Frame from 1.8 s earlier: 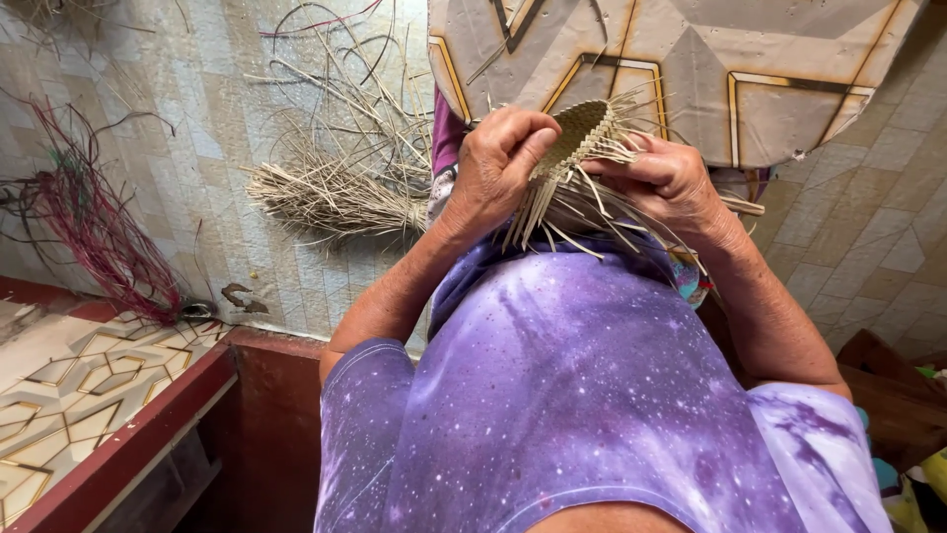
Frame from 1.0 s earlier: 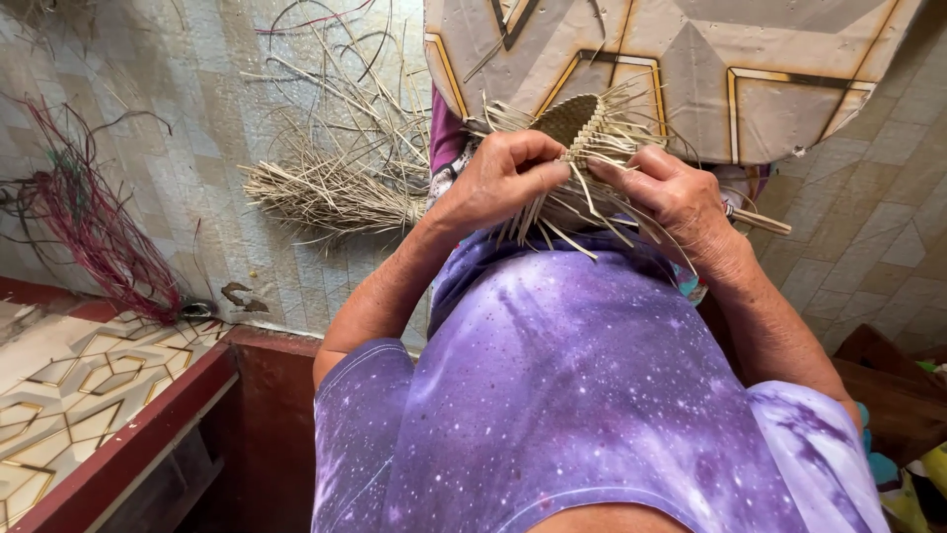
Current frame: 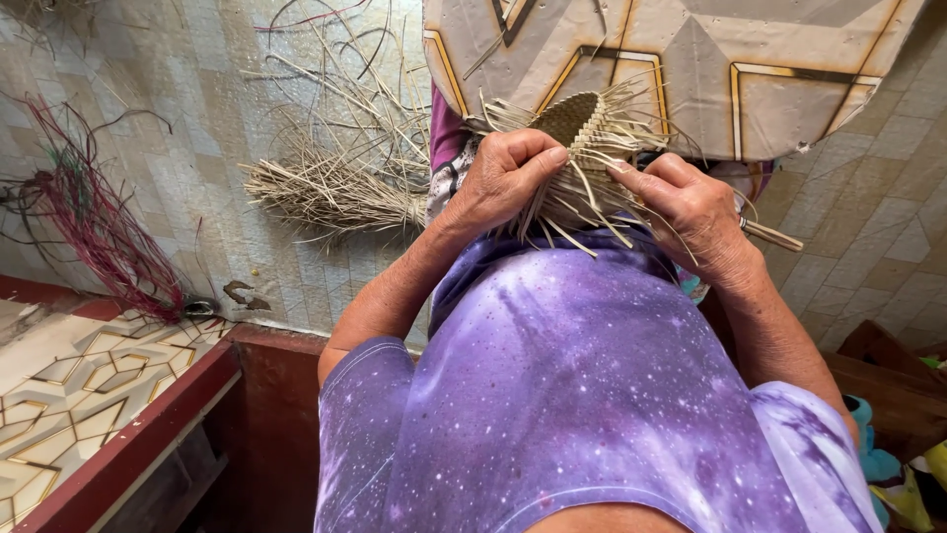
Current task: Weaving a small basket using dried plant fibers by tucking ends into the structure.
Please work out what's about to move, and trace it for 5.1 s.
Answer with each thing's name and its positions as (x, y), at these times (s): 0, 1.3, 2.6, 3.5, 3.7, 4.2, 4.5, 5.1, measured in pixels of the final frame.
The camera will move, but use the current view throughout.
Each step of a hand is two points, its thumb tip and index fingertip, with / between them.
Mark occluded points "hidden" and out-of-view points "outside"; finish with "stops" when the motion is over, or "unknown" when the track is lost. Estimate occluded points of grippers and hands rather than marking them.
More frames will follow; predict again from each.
small woven fiber basket: (583, 160) (585, 161) (586, 162) (586, 155) (600, 148) (601, 158) (587, 155) (585, 154)
wooden-handled weaving needle: (753, 228) hidden hidden (664, 163) (657, 153) (715, 171) (758, 184) (760, 188)
left hand: (562, 156)/(564, 167) (556, 152)/(566, 166) (567, 168)/(567, 171) (581, 181)/(586, 167) (583, 174)/(585, 154) (579, 139)/(566, 169) (568, 127)/(561, 160) (559, 160)/(566, 161)
right hand: (639, 187)/(613, 170) (621, 175)/(628, 169) (617, 168)/(631, 172) (625, 177)/(640, 175) (624, 170)/(637, 167) (688, 155)/(659, 160) (611, 177)/(601, 172) (605, 166)/(603, 174)

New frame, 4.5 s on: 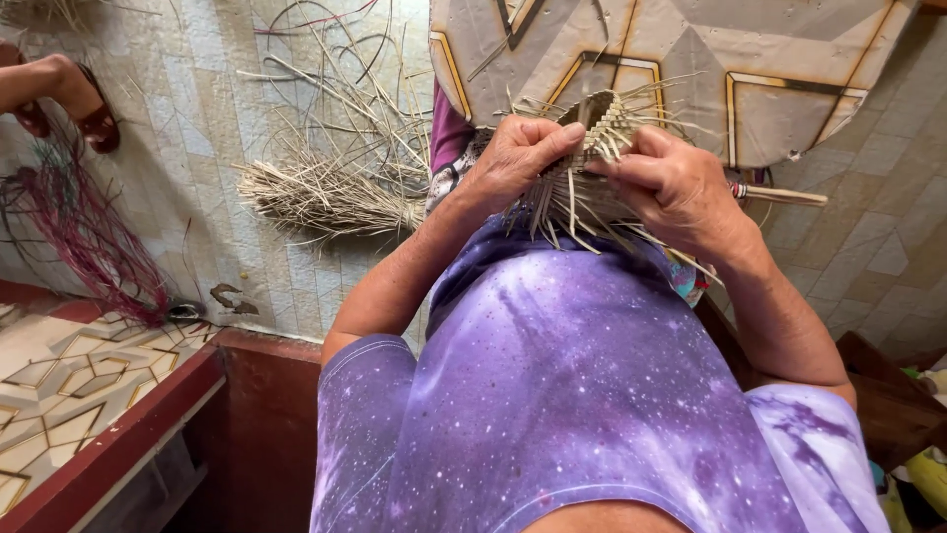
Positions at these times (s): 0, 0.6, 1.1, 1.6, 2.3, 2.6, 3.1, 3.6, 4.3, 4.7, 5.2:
left hand: (572, 133)/(564, 165) (562, 165)/(569, 166) (566, 163)/(573, 164) (570, 167)/(579, 168) (573, 168)/(577, 174) (572, 167)/(577, 172) (576, 172)/(580, 177) (575, 175)/(579, 179) (584, 186)/(583, 172) (578, 177)/(570, 162) (565, 176)/(562, 173)
right hand: (613, 182)/(603, 177) (607, 171)/(605, 179) (617, 173)/(618, 187) (622, 178)/(629, 193) (624, 181)/(612, 184) (631, 184)/(620, 190) (625, 181)/(620, 187) (608, 183)/(609, 174) (601, 178)/(607, 168) stops

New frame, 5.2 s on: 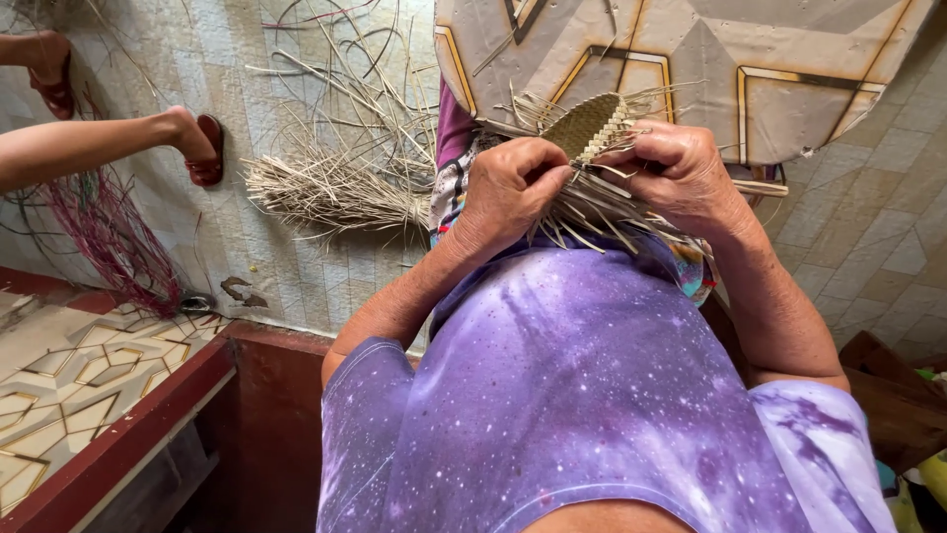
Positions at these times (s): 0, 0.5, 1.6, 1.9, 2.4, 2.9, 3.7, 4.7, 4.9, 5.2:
wooden-handled weaving needle: (747, 187) (750, 178) (749, 198) (755, 207) (770, 221) (772, 223) (763, 197) (784, 192) (788, 191) (766, 183)
left hand: (566, 172)/(563, 169) (565, 177)/(566, 175) (568, 158)/(575, 167) (569, 184)/(572, 170) (577, 177)/(571, 169) (557, 167)/(568, 169) (558, 149)/(567, 166) (562, 161)/(572, 160) stops
right hand: (598, 177)/(603, 165) (603, 180)/(608, 167) (624, 178)/(597, 177) (636, 177)/(606, 180) (659, 180)/(622, 172) (659, 192)/(621, 171) (635, 171)/(640, 162) (691, 149)/(667, 154) (647, 174)/(631, 159) (625, 168)/(615, 172)

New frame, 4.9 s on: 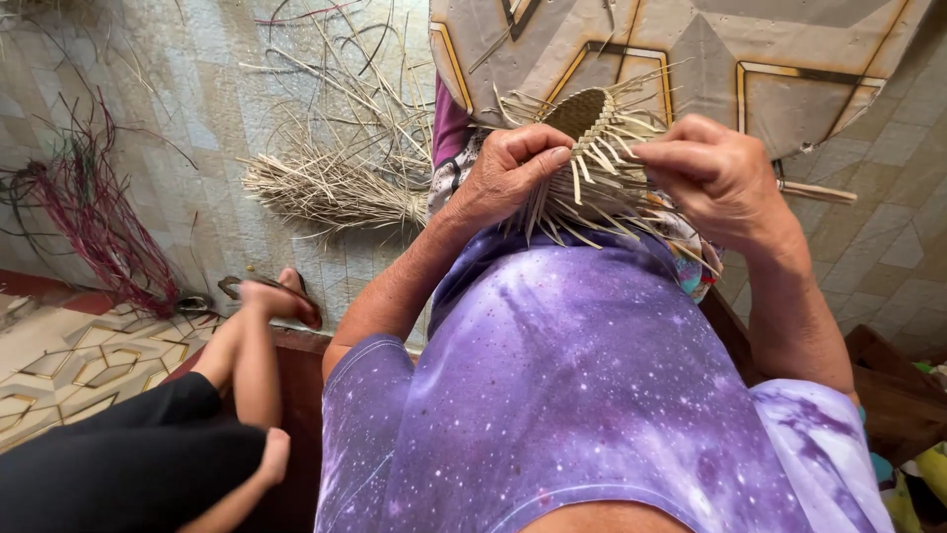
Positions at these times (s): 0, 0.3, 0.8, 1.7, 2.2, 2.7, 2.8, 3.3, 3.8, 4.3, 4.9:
wooden-handled weaving needle: (789, 187) (766, 179) (761, 180) (753, 187) (749, 173) (747, 175) (745, 172) (742, 182) (741, 183) (747, 182) (743, 172)
left hand: (564, 158)/(574, 157) (562, 156)/(571, 159) (565, 155)/(572, 160) (573, 159)/(577, 163) (575, 157)/(579, 163) (570, 166)/(580, 170) (569, 167)/(580, 167) (584, 189)/(585, 170) (577, 154)/(572, 146) (567, 157)/(567, 154) (570, 179)/(563, 177)
right hand: (646, 171)/(630, 156) (624, 165)/(614, 169) (628, 165)/(618, 176) (643, 172)/(617, 169) (614, 173)/(614, 170) (608, 176)/(610, 171) (607, 174)/(609, 168) (601, 169)/(605, 166) stops

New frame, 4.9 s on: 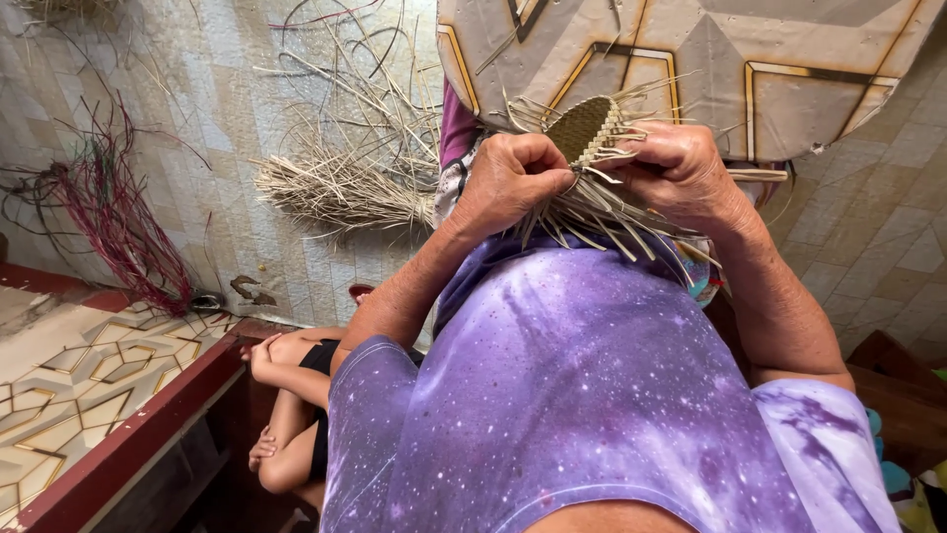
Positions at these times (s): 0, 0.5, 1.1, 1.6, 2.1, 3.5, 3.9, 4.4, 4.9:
wooden-handled weaving needle: (744, 173) (745, 173) (744, 173) (744, 180) (738, 186) (771, 216) (772, 217) (665, 159) (673, 156)
left hand: (571, 181)/(564, 178) (571, 182)/(566, 177) (567, 184)/(564, 179) (577, 176)/(567, 160) (566, 155)/(574, 165) (564, 156)/(571, 170) (571, 171)/(571, 172) stops
right hand: (602, 170)/(603, 169) (600, 175)/(602, 174) (604, 177)/(603, 171) (600, 177)/(592, 167) (597, 175)/(588, 171) (655, 173)/(623, 162) (654, 173)/(625, 162) (633, 166)/(634, 158) (637, 168)/(640, 155)

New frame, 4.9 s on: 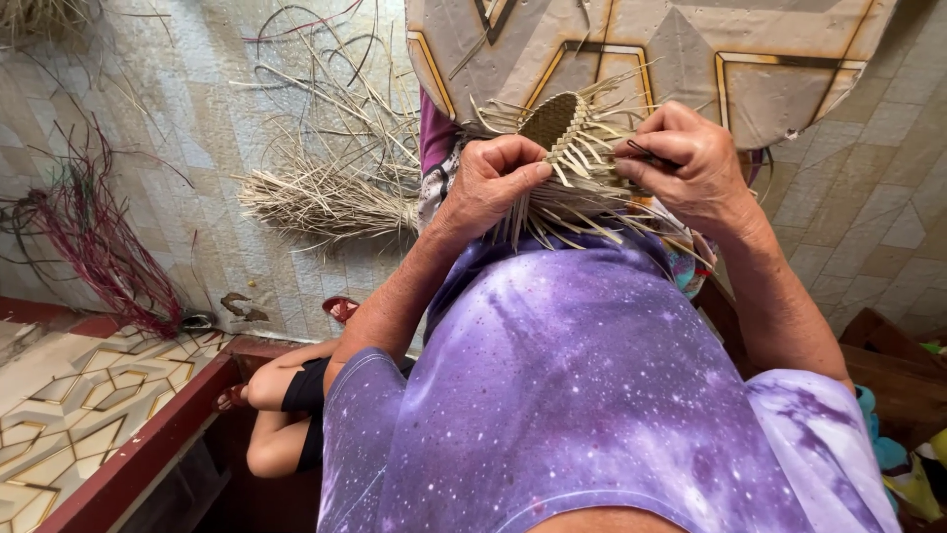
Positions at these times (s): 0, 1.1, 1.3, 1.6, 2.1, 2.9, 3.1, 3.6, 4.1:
wooden-handled weaving needle: (651, 154) (797, 193) (769, 174) (800, 183) (747, 163) (747, 184) (731, 181) (721, 170) (714, 166)
left hand: (548, 174)/(545, 176) (543, 165)/(553, 154) (548, 167)/(559, 160) (549, 165)/(557, 163) (549, 161)/(557, 159) (553, 162)/(561, 163) stops
right hand: (617, 167)/(618, 154) (658, 144)/(647, 143) (626, 177)/(609, 161) (646, 151)/(637, 137) (612, 162)/(601, 172) (614, 166)/(593, 176) (615, 168)/(593, 176) (597, 169)/(592, 178) (577, 170)/(583, 173)

